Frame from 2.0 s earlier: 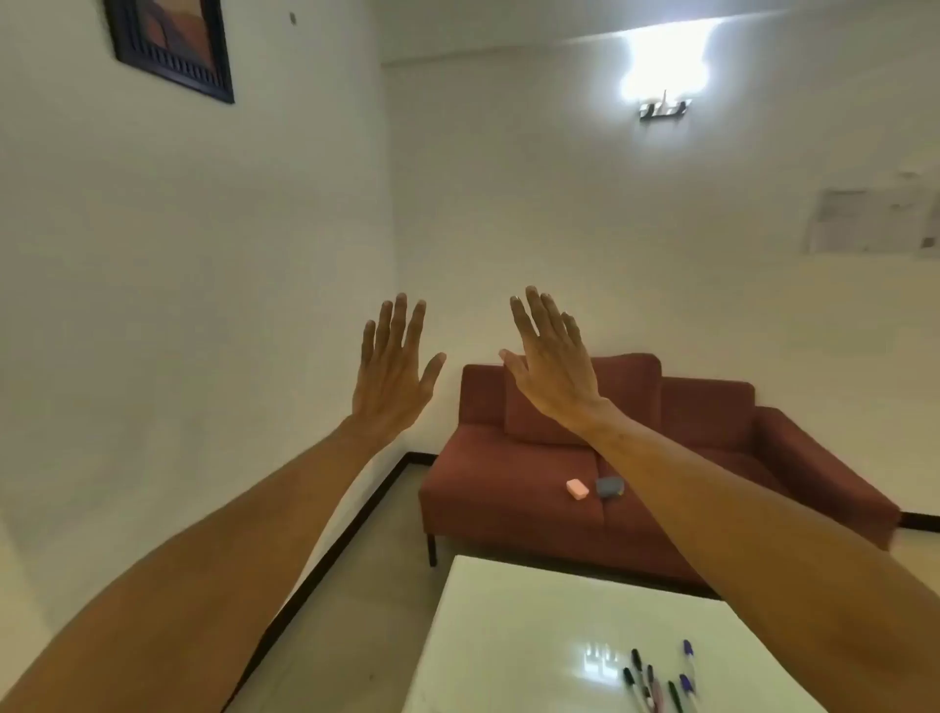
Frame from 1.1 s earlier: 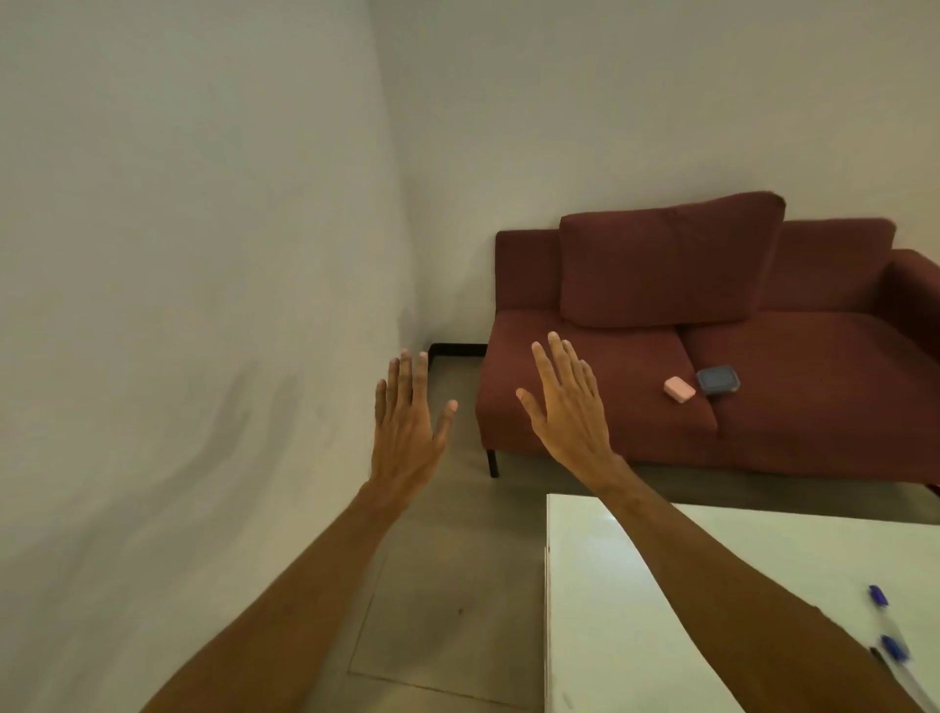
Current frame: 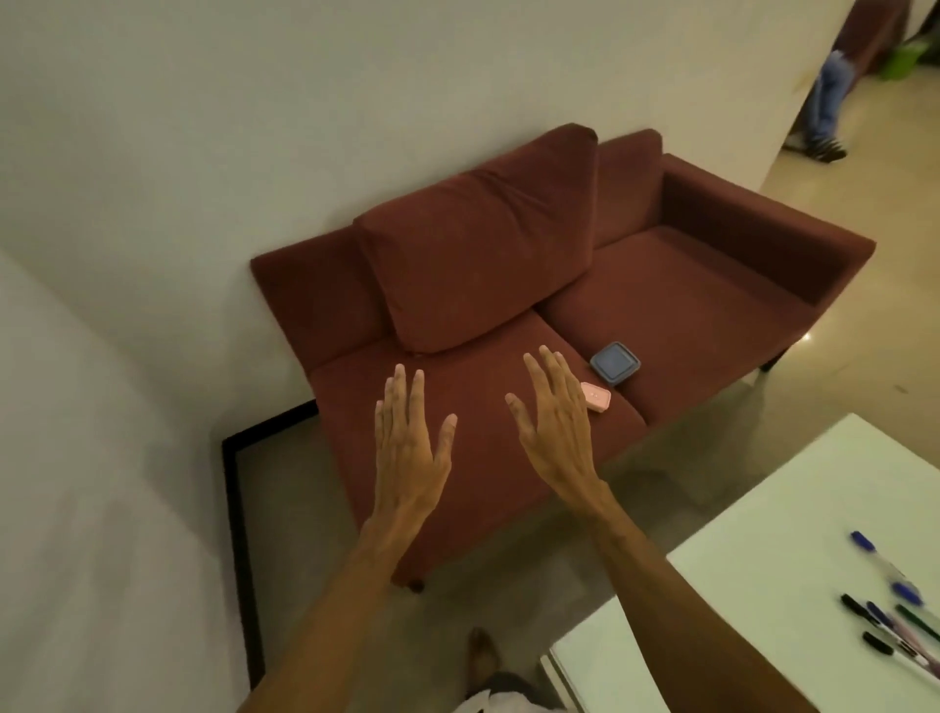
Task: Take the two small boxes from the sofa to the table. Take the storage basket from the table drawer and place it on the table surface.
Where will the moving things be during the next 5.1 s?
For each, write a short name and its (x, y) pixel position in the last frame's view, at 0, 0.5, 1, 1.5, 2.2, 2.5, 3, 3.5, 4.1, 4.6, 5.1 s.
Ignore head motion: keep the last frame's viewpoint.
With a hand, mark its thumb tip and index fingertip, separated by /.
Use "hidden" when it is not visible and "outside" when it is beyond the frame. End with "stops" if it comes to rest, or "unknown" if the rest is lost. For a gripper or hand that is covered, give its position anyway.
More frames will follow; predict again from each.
small pink box: (595, 397) (595, 397) (595, 397) (594, 397) (609, 399) (664, 461) (733, 549) stops
blue square box: (615, 363) (615, 363) (615, 363) (612, 361) (662, 400) (727, 508) (776, 617) (782, 611) stops
left hand: (451, 415)/(415, 373) (522, 334)/(508, 308) (565, 351)/(557, 339) (594, 390)/(581, 381) (601, 392)/(598, 390) (654, 454)/(655, 449) (722, 541)/(714, 534) (713, 550)/(702, 542) (756, 583)/(762, 578) outside outside
right hand: (513, 394)/(531, 356) (565, 339)/(585, 320) (613, 339)/(630, 331) (618, 355)/(638, 349) (669, 402)/(680, 400) (731, 516)/(749, 529) (777, 630)/(794, 651) (769, 635)/(784, 656) (812, 686)/(851, 700) outside outside

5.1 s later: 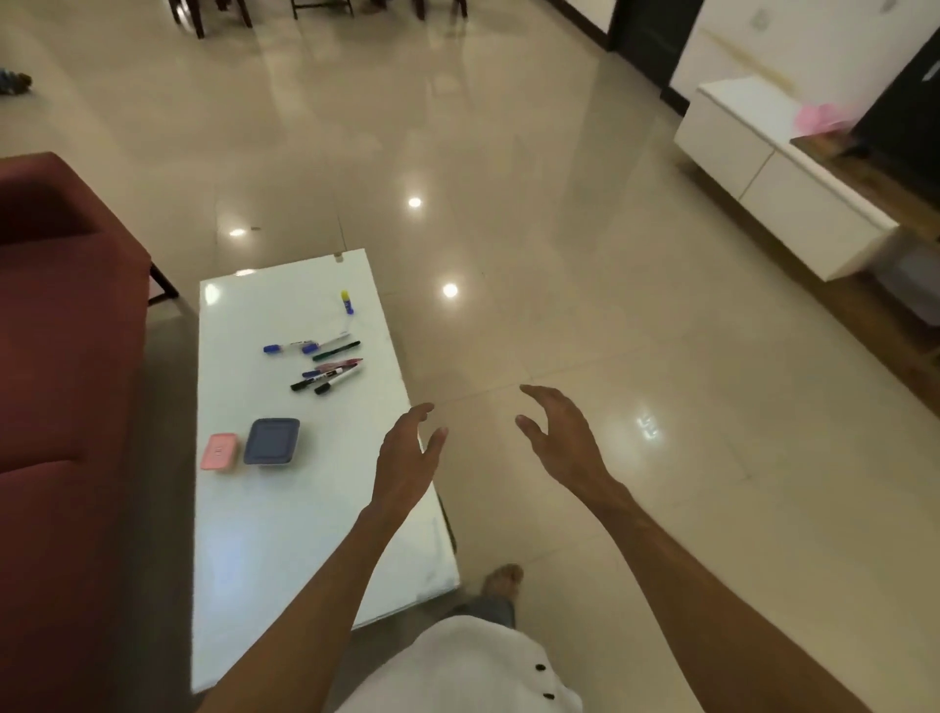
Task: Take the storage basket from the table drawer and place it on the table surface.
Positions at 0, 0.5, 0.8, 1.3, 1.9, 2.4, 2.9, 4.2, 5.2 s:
gray storage basket: hidden hidden (510, 403) (510, 403) (510, 403) (455, 479) (469, 468) (361, 493) (320, 538)
pink divided pen holder: hidden hidden hidden hidden (459, 499) (430, 545) (460, 527) (374, 547) (342, 567)
left hand: (442, 427)/(432, 407) (491, 353)/(468, 345) (539, 359)/(513, 360) (554, 413)/(532, 428) (493, 487)/(485, 501) (450, 549)/(438, 561) (485, 533)/(476, 541) (413, 559)/(394, 572) (479, 572)/(472, 595)
right hand: (521, 416)/(524, 387) (530, 322)/(516, 305) (558, 322)/(535, 310) (537, 349)/(512, 345) (470, 434)/(455, 432) (416, 465)/(403, 463) (453, 444)/(446, 447) (382, 431)/(371, 435) (453, 513)/(441, 511)

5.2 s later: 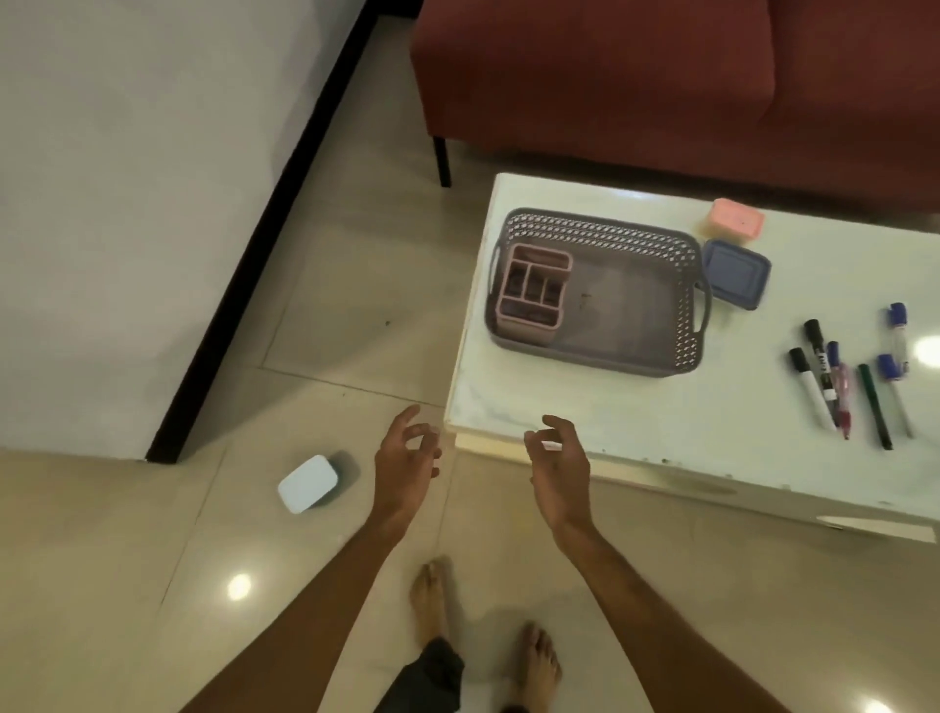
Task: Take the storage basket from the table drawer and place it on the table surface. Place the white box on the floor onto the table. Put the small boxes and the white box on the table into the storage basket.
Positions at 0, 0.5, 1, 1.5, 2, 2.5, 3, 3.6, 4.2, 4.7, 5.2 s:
blue square box: (734, 273) (734, 273) (734, 273) (734, 273) (734, 273) (734, 273) (734, 273) (734, 273) (756, 283) (688, 256) (649, 271)
teal box with white lid: (307, 484) (307, 484) (307, 483) (295, 453) (525, 425) (723, 425) (748, 395) (765, 369) stops
left hand: (437, 425)/(420, 406) (257, 485)/(256, 478) (291, 500)/(282, 499) (267, 466)/(270, 451) (479, 430)/(487, 409) (684, 419)/(685, 401) (713, 394)/(693, 374) (780, 261)/(756, 241) (745, 261)/(727, 237) (661, 232)/(658, 204) (629, 270)/(620, 237)
right hand: (528, 434)/(540, 423) (320, 474)/(334, 460) (316, 478)/(337, 460) (319, 446)/(329, 436) (579, 429)/(574, 417) (778, 443)/(770, 431) (804, 406)/(801, 400) (817, 285)/(820, 278) (794, 282)/(794, 267) (735, 245)/(737, 225) (676, 277)/(688, 246)

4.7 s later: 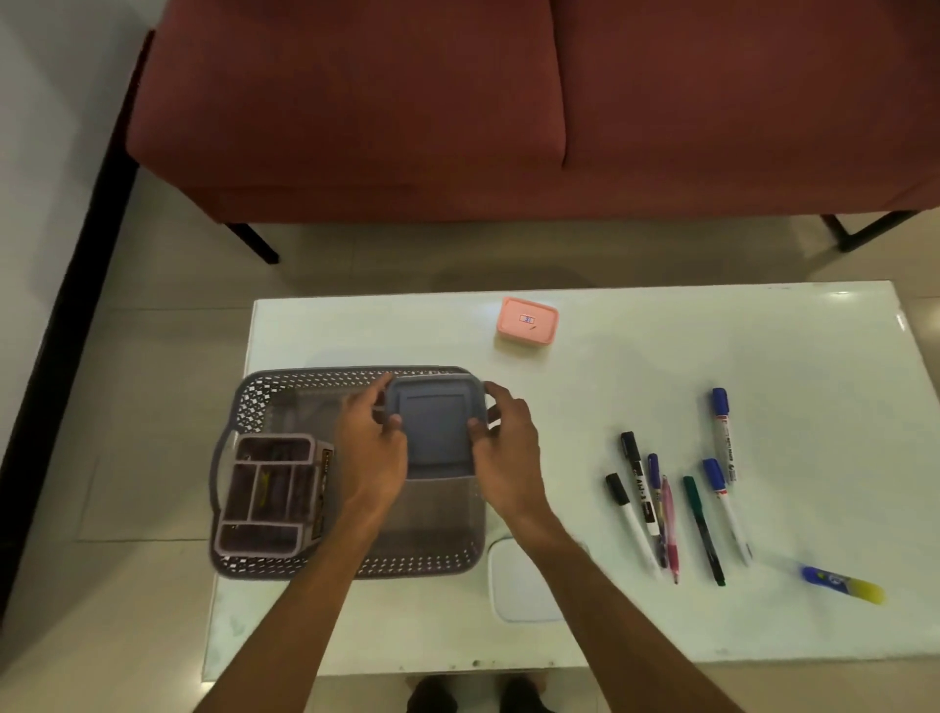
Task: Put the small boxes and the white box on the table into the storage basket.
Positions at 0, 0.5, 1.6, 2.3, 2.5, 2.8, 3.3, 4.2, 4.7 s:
small pink box: (527, 320) (527, 320) (523, 318) (311, 401) (304, 410) (290, 409) stops
teal box with white lid: (526, 582) (526, 582) (526, 582) (526, 582) (526, 582) (526, 582) (508, 565) (472, 530) (407, 520)
left hand: (391, 411)/(385, 369) (393, 430)/(383, 383) (506, 318)/(498, 294) (269, 404)/(269, 388) (254, 415)/(272, 401) (244, 418)/(255, 398) (469, 552)/(467, 524) (410, 542)/(402, 518) (372, 538)/(362, 514)
right hand: (478, 416)/(485, 379) (436, 445)/(452, 392) (539, 327)/(549, 313) (336, 404)/(333, 385) (327, 413)/(324, 397) (331, 413)/(329, 391) (524, 520)/(510, 492) (529, 525)/(534, 485) (463, 528)/(461, 502)

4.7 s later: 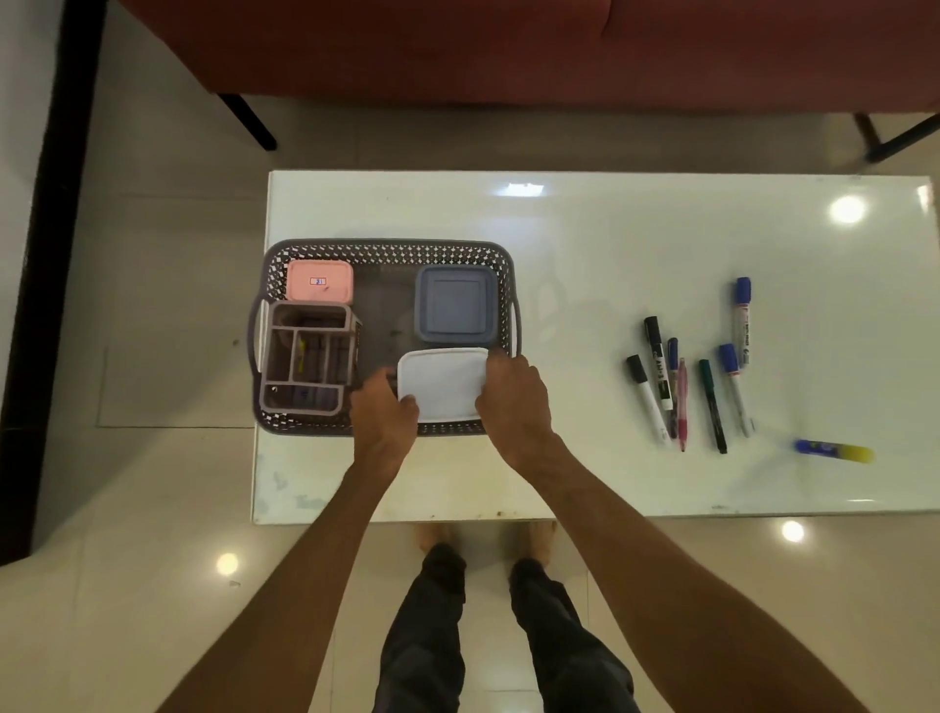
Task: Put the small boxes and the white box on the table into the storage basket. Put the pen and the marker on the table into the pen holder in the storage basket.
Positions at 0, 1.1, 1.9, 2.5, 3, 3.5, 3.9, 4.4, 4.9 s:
black-capped white marker: (648, 398) (644, 381) (534, 362) (247, 293) (266, 315) (274, 305) stops
black marker with black label: (660, 363) (659, 345) (584, 330) (320, 278) (332, 307) stops
blue-capped white marker: (737, 388) (737, 388) (737, 388) (737, 388) (737, 388) (737, 388) (737, 388) (737, 388) (732, 359)
left hand: (411, 399)/(399, 380) (663, 386)/(637, 377) (547, 351)/(515, 335) (259, 296)/(238, 279) (281, 312)/(263, 299) (408, 314)/(392, 289) (706, 335)/(706, 313) (756, 362)/(723, 352) (744, 372)/(712, 354)
right hand: (498, 392)/(495, 370) (669, 365)/(668, 352) (581, 345)/(592, 336) (305, 293)/(308, 270) (330, 321)/(323, 288) (464, 319)/(476, 290) (745, 335)/(757, 312) (770, 327)/(777, 318) (750, 317)/(759, 307)

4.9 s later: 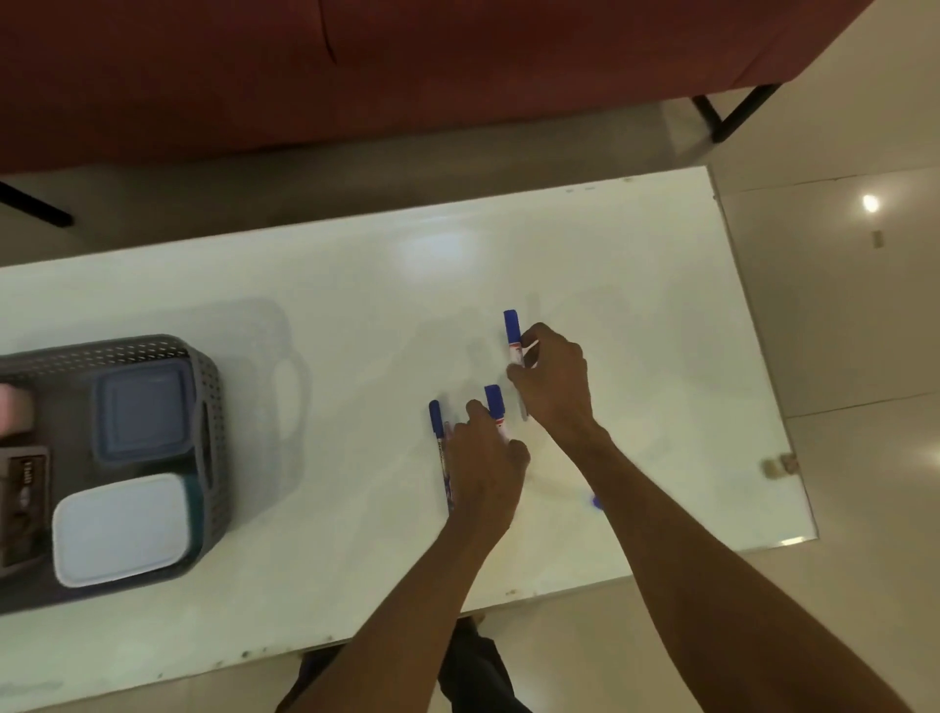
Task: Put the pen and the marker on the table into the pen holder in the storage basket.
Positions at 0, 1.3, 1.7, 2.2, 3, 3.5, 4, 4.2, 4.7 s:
blue-capped white marker: (498, 415) outside outside outside stops
blue-capped marker with printed label: (517, 353) outside outside outside stops
blue pen: (442, 453) (442, 453) (442, 453) (442, 453) (442, 453) (437, 454) (189, 484) outside outside
dark green pen: (486, 481) (486, 481) (486, 481) (486, 481) (486, 481) (486, 452) (242, 460) outside outside
left hand: (515, 427)/(483, 410) outside outside outside (449, 459)/(435, 457) (439, 462)/(430, 467) (211, 504)/(191, 476) outside outside
right hand: (511, 363)/(521, 349) outside outside (50, 583)/(59, 525) (492, 487)/(500, 470) (484, 468)/(491, 465) (253, 468)/(247, 436) outside outside

